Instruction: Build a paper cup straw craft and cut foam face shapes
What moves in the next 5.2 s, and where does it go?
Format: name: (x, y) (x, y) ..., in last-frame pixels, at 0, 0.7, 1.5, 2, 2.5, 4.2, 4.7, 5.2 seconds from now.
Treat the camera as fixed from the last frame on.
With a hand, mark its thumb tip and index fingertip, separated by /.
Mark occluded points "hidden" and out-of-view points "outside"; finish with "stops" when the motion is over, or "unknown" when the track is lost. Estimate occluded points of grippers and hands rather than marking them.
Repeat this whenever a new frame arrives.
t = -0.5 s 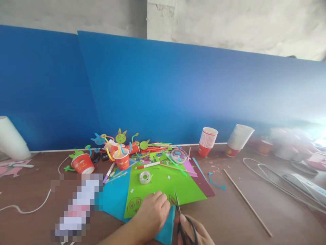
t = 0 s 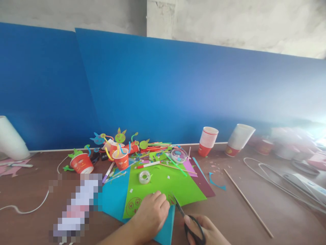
black scissors: (185, 219) (188, 201) (180, 194) (176, 189) (169, 188) hidden (148, 185) (142, 180)
large green foam sheet: (163, 184) (161, 184) (156, 186) (157, 185) (156, 185) (157, 174) (163, 183) (169, 177)
left hand: (166, 207)/(165, 213) (165, 209)/(167, 211) (165, 209)/(167, 208) (164, 207)/(167, 206) (166, 207)/(166, 205) (157, 199)/(159, 201) (157, 199)/(159, 203) (162, 201)/(163, 207)
right hand: (182, 215)/(184, 230) (189, 197)/(189, 209) (181, 188)/(182, 204) (179, 184)/(178, 196) (173, 186)/(173, 195) unknown

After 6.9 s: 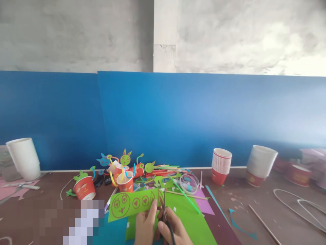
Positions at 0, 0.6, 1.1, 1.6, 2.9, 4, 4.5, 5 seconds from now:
right hand: (159, 225)/(154, 217) (160, 222)/(156, 219) (161, 218)/(159, 222) (161, 218)/(159, 223) (160, 218)/(161, 223) (160, 219)/(163, 222) (159, 221)/(164, 221) (160, 220)/(165, 218)

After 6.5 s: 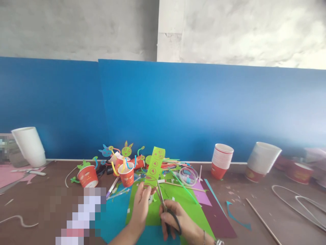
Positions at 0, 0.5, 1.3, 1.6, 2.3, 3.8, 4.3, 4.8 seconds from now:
green foam strip with face drawings: (155, 165) (166, 172) (172, 174) (172, 174) (172, 174) (175, 175) (176, 176) (178, 181)
left hand: (152, 186)/(151, 183) (155, 191)/(153, 183) (159, 190)/(157, 193) (158, 189)/(158, 192) (158, 191)/(157, 194) (158, 191)/(161, 196) (159, 191)/(161, 196) (158, 192)/(159, 199)

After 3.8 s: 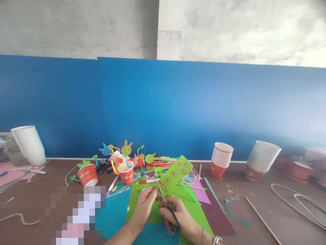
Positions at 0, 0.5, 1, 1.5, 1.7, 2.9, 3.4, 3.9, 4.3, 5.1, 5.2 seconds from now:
black scissors: (165, 204) (165, 203) (166, 203) (166, 203) (166, 204) (167, 203) (171, 208) (168, 204) (165, 202) stops
green foam strip with face drawings: (175, 174) (175, 175) (178, 179) (178, 184) (179, 186) (183, 194) (183, 196) (170, 200) (135, 180) (144, 186) (144, 186)
left hand: (158, 189)/(160, 194) (158, 189)/(161, 194) (158, 191)/(159, 197) (156, 192)/(155, 201) (156, 193)/(155, 200) (157, 189)/(159, 197) (156, 196)/(153, 202) (153, 190)/(157, 190) (148, 179)/(150, 192) (158, 187)/(158, 201) (159, 187)/(159, 202)
right hand: (158, 210)/(160, 209) (158, 208)/(161, 210) (159, 210)/(162, 211) (160, 211)/(164, 215) (161, 212)/(164, 215) (163, 208)/(173, 224) (165, 207)/(168, 217) unknown

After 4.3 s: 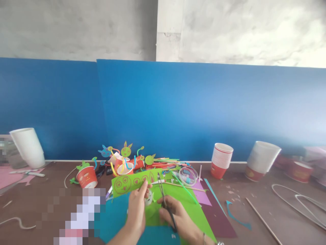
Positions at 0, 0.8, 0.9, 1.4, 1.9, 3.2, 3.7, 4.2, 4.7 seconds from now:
green foam strip with face drawings: (135, 182) (144, 188) (144, 188) (144, 189) (145, 188) (143, 188) stops
left hand: (148, 181)/(150, 194) (158, 189)/(158, 203) (159, 189)/(159, 204) (158, 189)/(162, 201) (158, 189)/(162, 198) (160, 190)/(163, 205) (160, 189)/(162, 200) (162, 192)/(162, 206) (162, 191)/(163, 201)
right hand: (159, 211)/(158, 205) (158, 206)/(158, 208) (158, 207)/(158, 208) (159, 205)/(159, 210) (159, 204)/(160, 211) (158, 207)/(160, 212) stops

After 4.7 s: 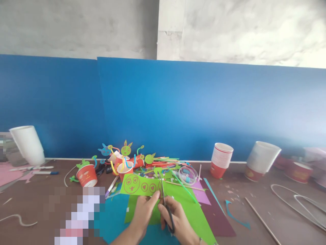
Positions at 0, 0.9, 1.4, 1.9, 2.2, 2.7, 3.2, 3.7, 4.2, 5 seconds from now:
black scissors: (165, 203) (166, 202) (166, 201) (173, 194) (175, 196) (171, 196) (163, 205) stops
green foam strip with face drawings: (142, 186) (142, 183) (142, 182) (152, 191) (167, 176) (162, 168) (167, 174) (167, 175) (168, 175) (171, 176)
left hand: (161, 190)/(162, 200) (162, 190)/(164, 194) (160, 190)/(162, 192) (170, 208)/(172, 211) (162, 195)/(162, 196) (157, 187)/(158, 188) (158, 189)/(158, 193) (158, 190)/(158, 192) (159, 190)/(160, 190) (158, 190)/(159, 196)
right hand: (157, 206)/(159, 210) (157, 204)/(161, 209) (156, 204)/(161, 209) (166, 193)/(167, 199) (168, 190)/(170, 198) (164, 196)/(164, 200) (157, 212)/(157, 211) (157, 210)/(159, 213) stops

